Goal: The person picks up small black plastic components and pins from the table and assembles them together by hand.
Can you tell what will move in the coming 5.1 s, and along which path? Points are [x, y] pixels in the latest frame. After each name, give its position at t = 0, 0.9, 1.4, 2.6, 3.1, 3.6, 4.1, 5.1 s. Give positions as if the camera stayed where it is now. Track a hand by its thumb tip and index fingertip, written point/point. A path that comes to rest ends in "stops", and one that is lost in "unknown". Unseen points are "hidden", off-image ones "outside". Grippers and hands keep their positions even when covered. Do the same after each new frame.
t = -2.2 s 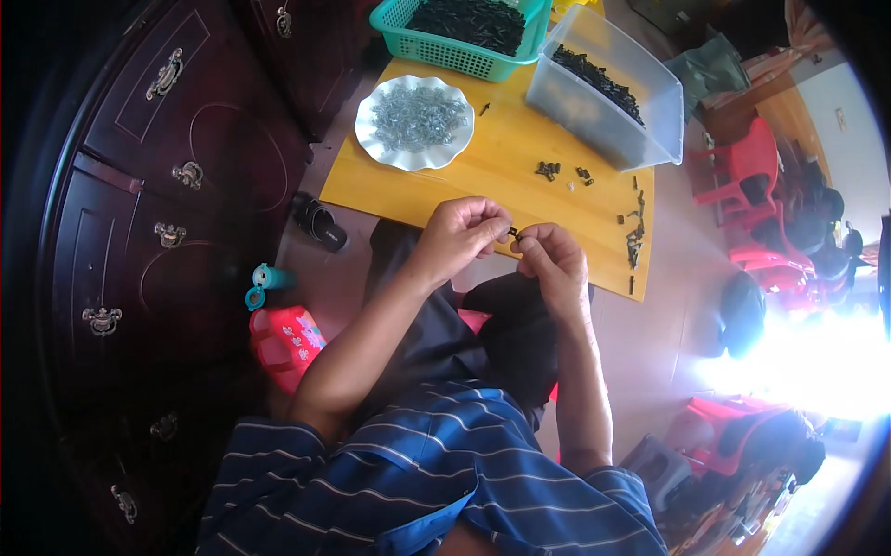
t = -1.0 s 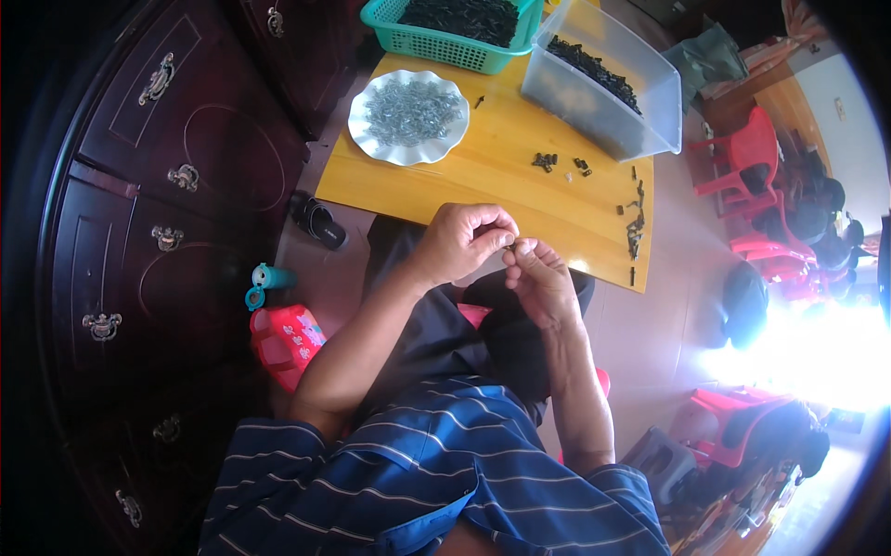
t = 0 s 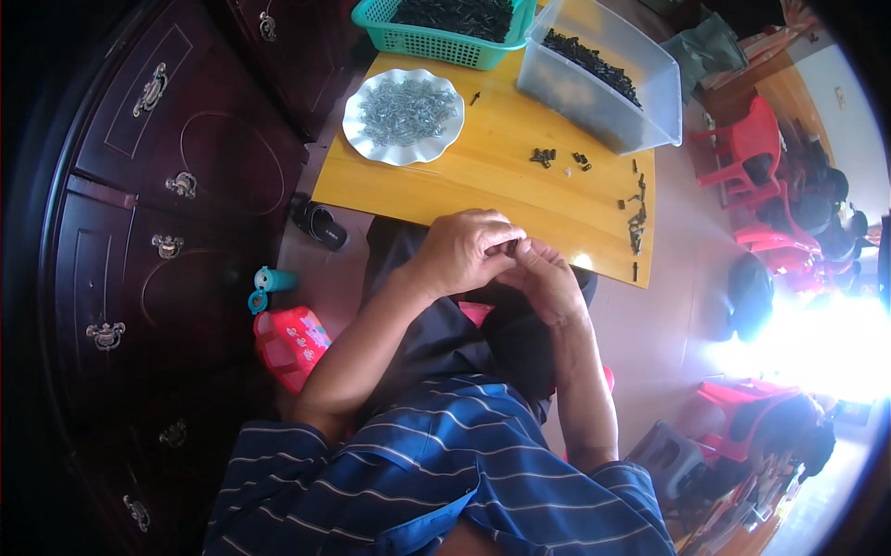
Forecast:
left hand: [513, 254]/[521, 230] [513, 257]/[521, 231] [518, 255]/[526, 228] [497, 228]/[498, 223] [530, 193]/[537, 169] [538, 186]/[543, 164] [525, 255]/[541, 228] [558, 219]/[563, 207]
right hand: [523, 241]/[504, 242] [532, 237]/[505, 228] [534, 235]/[508, 232] [520, 238]/[511, 234] [505, 296]/[490, 292] [511, 290]/[500, 283] [554, 262]/[544, 257] [577, 248]/[567, 250]

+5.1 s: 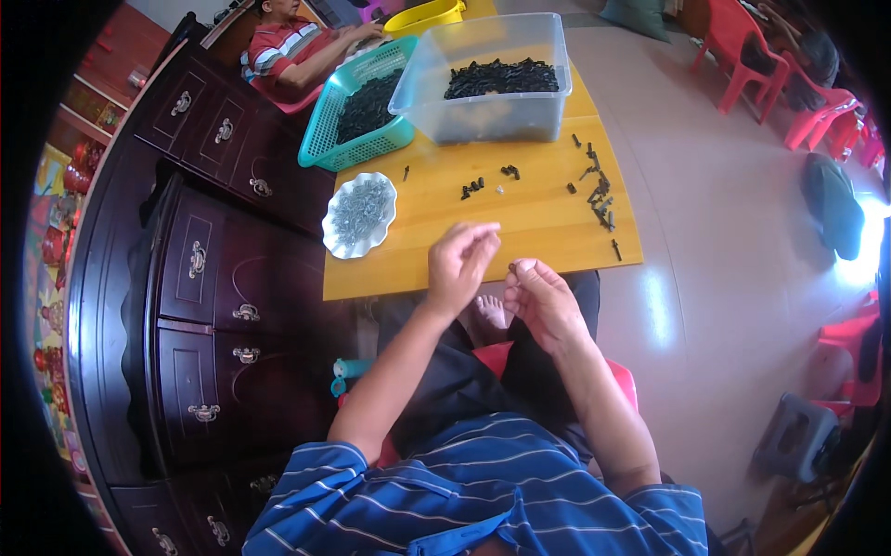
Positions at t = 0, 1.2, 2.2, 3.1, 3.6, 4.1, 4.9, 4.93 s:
small black plastic component: [512, 267] [507, 269] [497, 278] stops
left hand: [495, 240]/[496, 227] [476, 217]/[480, 207] [481, 275]/[484, 242] [479, 237]/[480, 226] [470, 187]/[466, 181] [470, 187]/[469, 184] [476, 258]/[476, 251] [477, 261]/[477, 254]
right hand: [524, 259]/[515, 264] [516, 265]/[509, 260] [503, 274]/[500, 268] stops

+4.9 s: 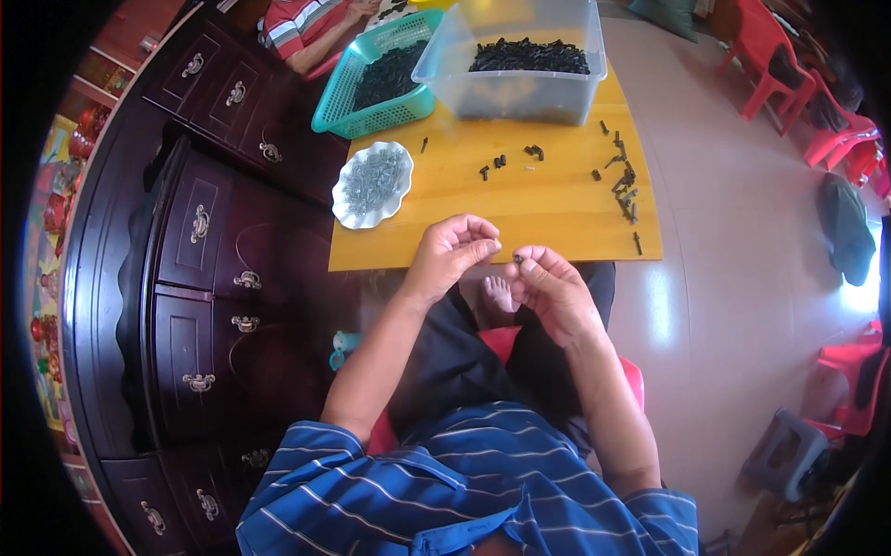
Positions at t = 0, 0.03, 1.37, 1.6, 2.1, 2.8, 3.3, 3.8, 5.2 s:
small black plastic component: [518, 259] [518, 259] [508, 268] [507, 268] [502, 268] [506, 271] [506, 270] [505, 273] hidden
left hand: [493, 237]/[494, 230] [494, 241]/[494, 233] [492, 264]/[494, 262] [495, 265]/[497, 263] [492, 264]/[494, 260] [501, 275]/[506, 248] [506, 272]/[508, 251] [505, 279]/[509, 257] [481, 196]/[482, 181]
right hand: [528, 256]/[519, 253] [527, 257]/[519, 252] [517, 263]/[511, 261] [515, 267]/[508, 265] [509, 267]/[502, 263] [509, 270]/[499, 273] [519, 264]/[501, 270] [525, 267]/[500, 270] [494, 296]/[496, 288]

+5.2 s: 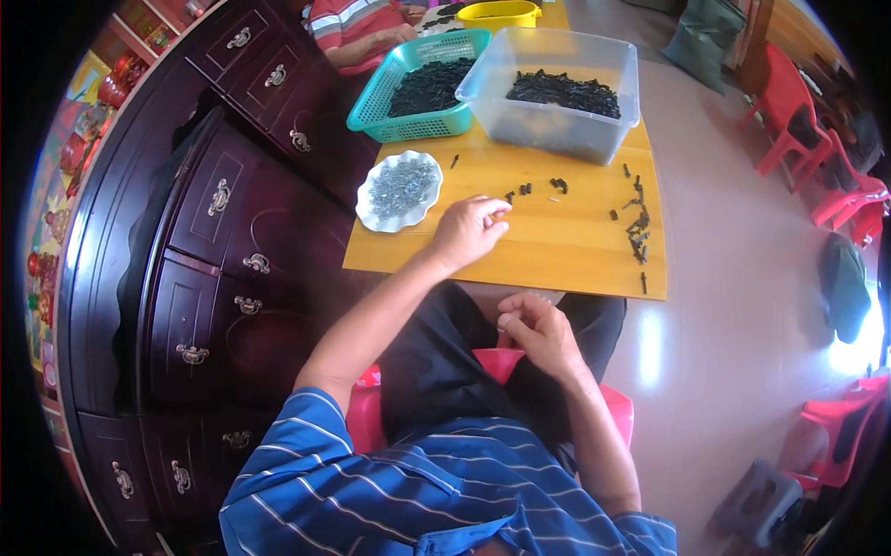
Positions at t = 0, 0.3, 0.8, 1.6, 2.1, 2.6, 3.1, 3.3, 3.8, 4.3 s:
small black plastic component: [522, 190] hidden hidden hidden hidden hidden [538, 282] stops
small silver metal pin: [554, 200] [554, 200] hidden hidden hidden hidden [531, 279] [531, 280] hidden hidden
left hand: [502, 219]/[506, 205] [545, 209]/[546, 195] [540, 209]/[537, 206] [515, 191]/[518, 179] [521, 203]/[524, 193] [528, 285]/[541, 275] [520, 278]/[525, 273] [519, 278]/[526, 273] [523, 275]/[531, 260] [495, 201]/[502, 190]
right hand: [503, 316]/[505, 308] [502, 317]/[504, 308] [502, 318]/[504, 308] [501, 318]/[502, 309] [505, 313]/[506, 304] [541, 278]/[534, 279] stops

